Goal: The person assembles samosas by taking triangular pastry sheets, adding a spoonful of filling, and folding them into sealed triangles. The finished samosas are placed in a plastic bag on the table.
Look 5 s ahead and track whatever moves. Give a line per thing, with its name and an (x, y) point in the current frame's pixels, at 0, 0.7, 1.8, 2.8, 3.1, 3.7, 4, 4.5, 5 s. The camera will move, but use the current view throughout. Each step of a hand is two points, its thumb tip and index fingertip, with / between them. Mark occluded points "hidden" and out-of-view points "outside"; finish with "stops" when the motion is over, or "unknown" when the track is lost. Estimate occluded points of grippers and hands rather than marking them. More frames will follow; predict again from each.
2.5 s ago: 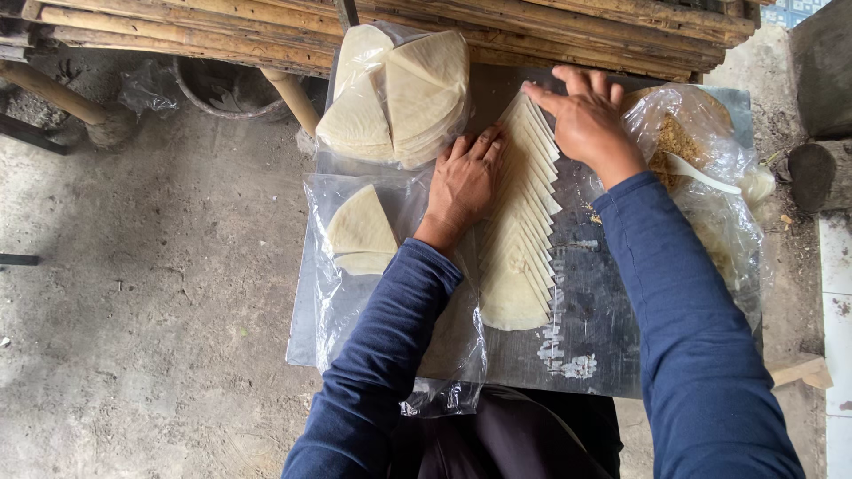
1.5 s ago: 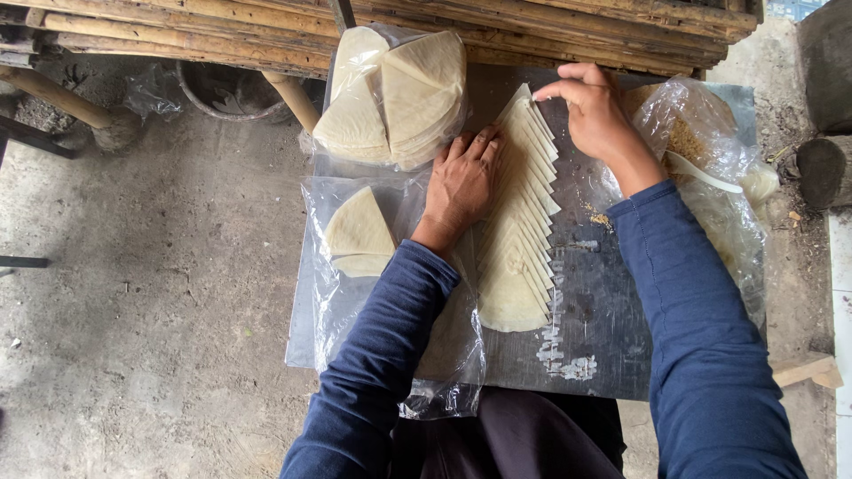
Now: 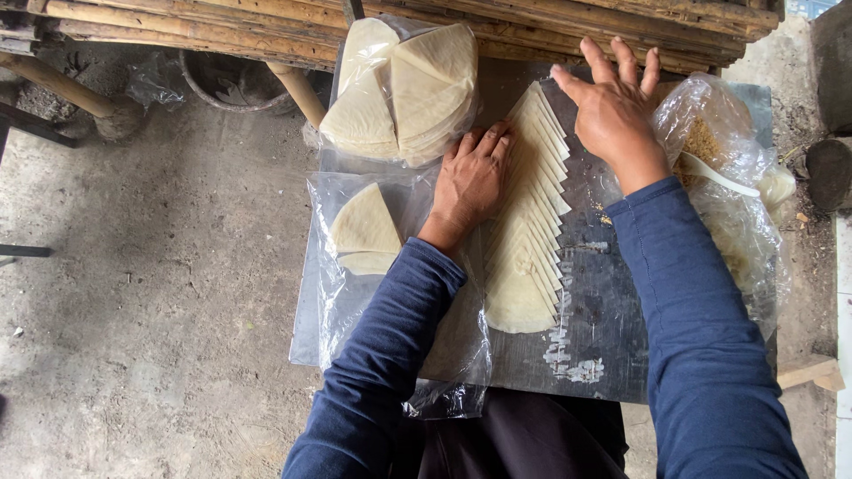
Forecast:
left hand: (499, 162)/(507, 133) (498, 163)/(503, 135) (502, 225)/(514, 205) (487, 318)/(500, 299) (496, 250)/(503, 232) (490, 202)/(498, 176) (490, 202)/(498, 176) (492, 200)/(497, 178) (490, 195)/(495, 170)
right hand: (592, 103)/(554, 75) (587, 115)/(540, 85) (542, 326)/(525, 275) (526, 235)/(507, 193) (525, 219)/(508, 173) (524, 168)/(513, 126) (522, 134)/(518, 98) (532, 111)/(542, 76) (717, 227)/(639, 201)

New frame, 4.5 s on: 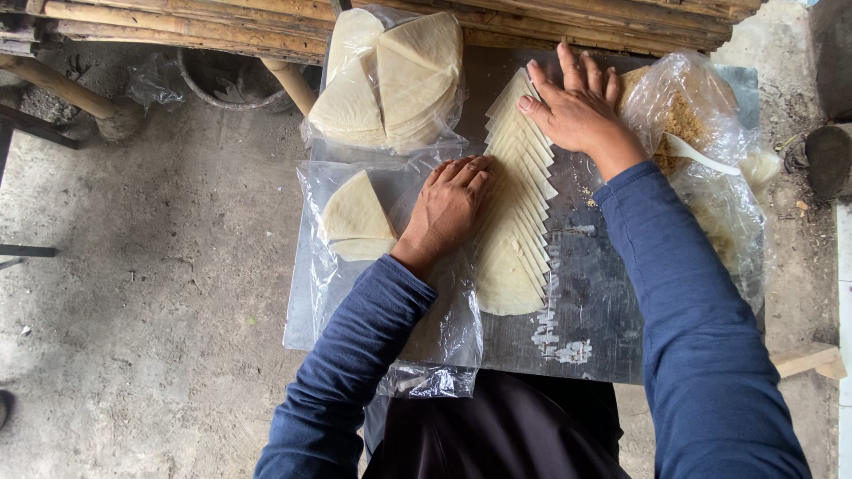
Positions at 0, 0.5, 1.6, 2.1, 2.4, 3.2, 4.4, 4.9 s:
left hand: (484, 187)/(489, 165) (482, 182)/(486, 158) (477, 181)/(479, 161) (483, 181)/(484, 161) (603, 244)/(591, 240) (652, 232)/(628, 238) (648, 241)/(641, 251) (649, 238)/(642, 248)
right hand: (522, 100)/(531, 66) (700, 199)/(625, 180) (745, 304)/(703, 296) (806, 352)/(756, 306) (810, 343)/(768, 281) (779, 319)/(712, 258) (726, 292)/(667, 243) (717, 317)/(660, 270)

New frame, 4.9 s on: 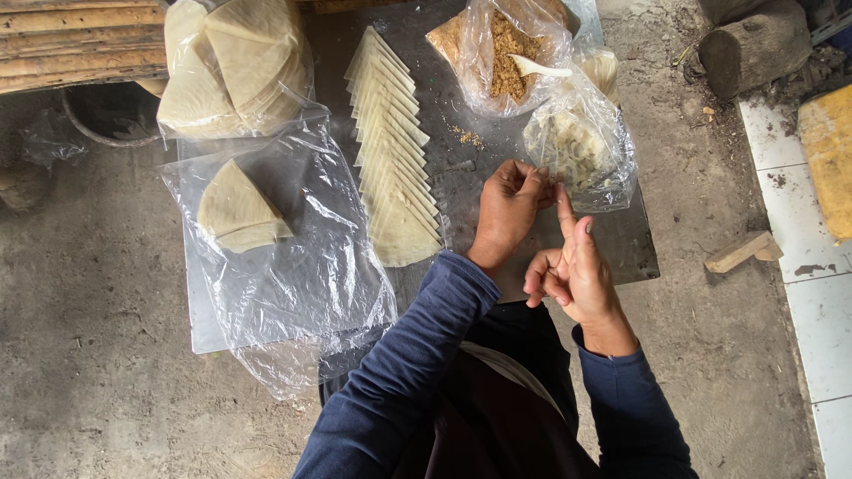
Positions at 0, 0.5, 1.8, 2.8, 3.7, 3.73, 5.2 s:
triangular pastry sheet: (403, 238) (403, 238) (403, 238) (396, 246) (443, 176) (433, 195) (423, 261)
clear plastic bag of white paste: (576, 145) (579, 145) (528, 199) stops
left hand: (542, 167)/(540, 179) (544, 167)/(544, 178) (357, 302)/(338, 271) (384, 252)/(381, 235) (388, 254)/(384, 244) (388, 255)/(383, 244) (405, 274)/(393, 257)
right hand: (596, 218)/(559, 195) (619, 218)/(589, 191) (434, 275)/(417, 241) (414, 259)/(392, 228) (456, 191)/(457, 155) (448, 207)/(445, 173) (567, 88)/(569, 65)

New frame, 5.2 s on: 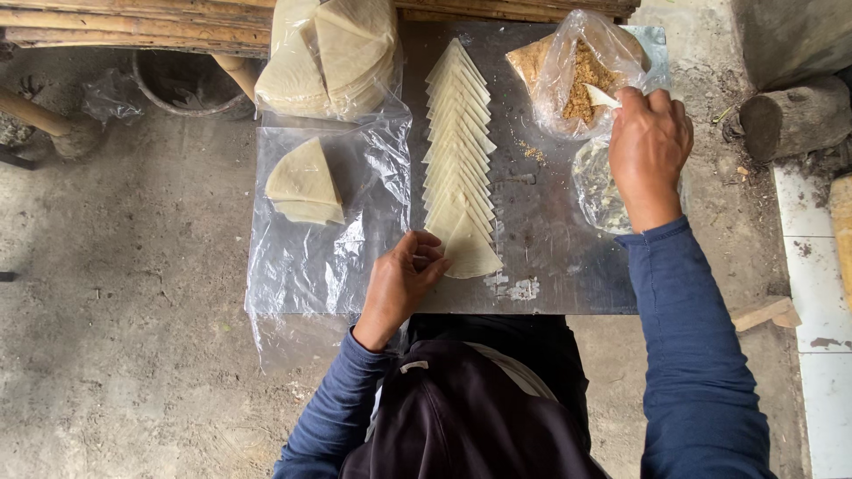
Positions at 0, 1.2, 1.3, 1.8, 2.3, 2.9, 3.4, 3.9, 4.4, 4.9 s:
white plastic spoon: (608, 100) (625, 104) (630, 108) (534, 224) (492, 248) (488, 251) (490, 248) (510, 235) (637, 102) (598, 102)
right hand: (621, 118)/(627, 97) (651, 116)/(646, 109) (657, 121)/(654, 110) (569, 229)/(561, 227) (529, 253)/(526, 247) (520, 265)/(516, 256) (525, 259)/(521, 252) (552, 240)/(547, 235) (662, 111)/(669, 95) (616, 190)/(619, 164)

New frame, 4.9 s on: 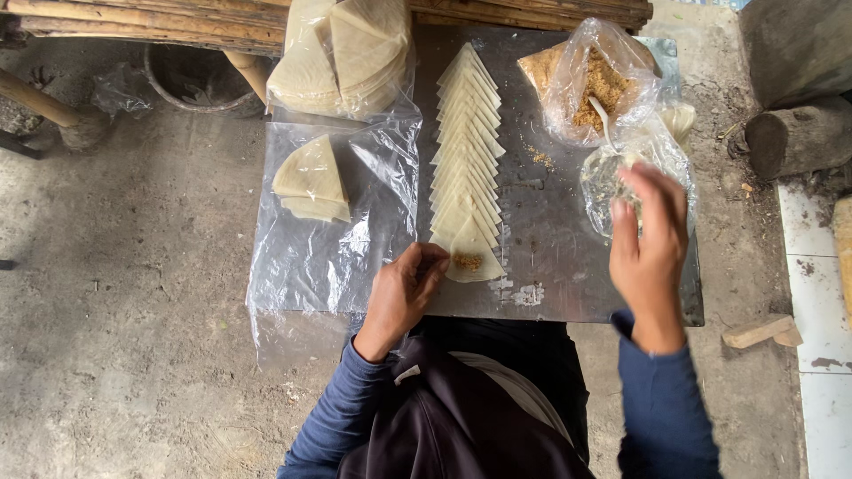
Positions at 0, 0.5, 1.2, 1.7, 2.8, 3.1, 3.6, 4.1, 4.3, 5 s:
right hand: (622, 204)/(625, 178) (573, 260)/(570, 248) (530, 259)/(538, 238) (535, 272)/(541, 244) (647, 313)/(718, 311) (644, 318)/(718, 295) (651, 319)/(696, 255) (601, 311)/(607, 295) (511, 298)/(515, 270) (494, 277)/(496, 265)

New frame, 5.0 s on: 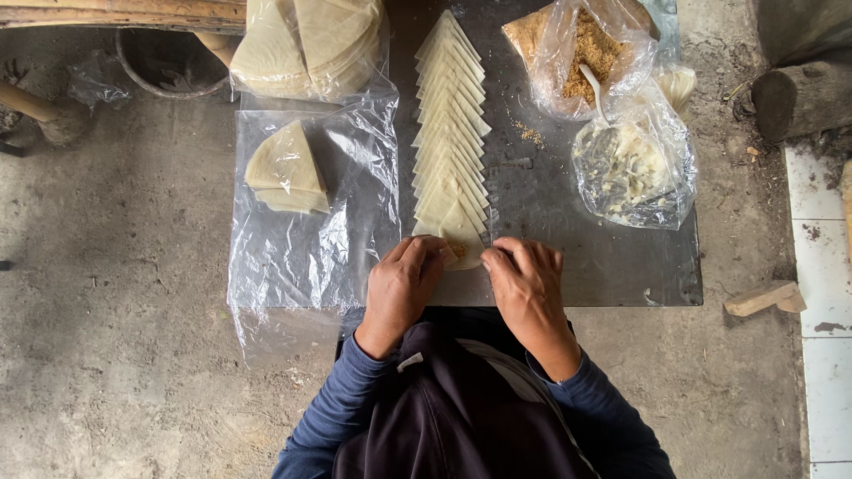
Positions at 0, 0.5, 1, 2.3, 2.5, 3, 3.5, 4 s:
left hand: (446, 257)/(439, 243) (441, 257)/(446, 244) (445, 257)/(448, 245) (456, 278)/(454, 249) (448, 264)/(453, 246) (451, 263)/(454, 248) (451, 250)/(451, 235) (455, 264)/(457, 249)
right hand: (485, 264)/(486, 251) (494, 260)/(487, 250) (467, 263)/(467, 240) (473, 265)/(464, 247) (464, 272)/(465, 250) (477, 260)/(469, 247) (473, 250)/(471, 237) (468, 259)/(468, 249)

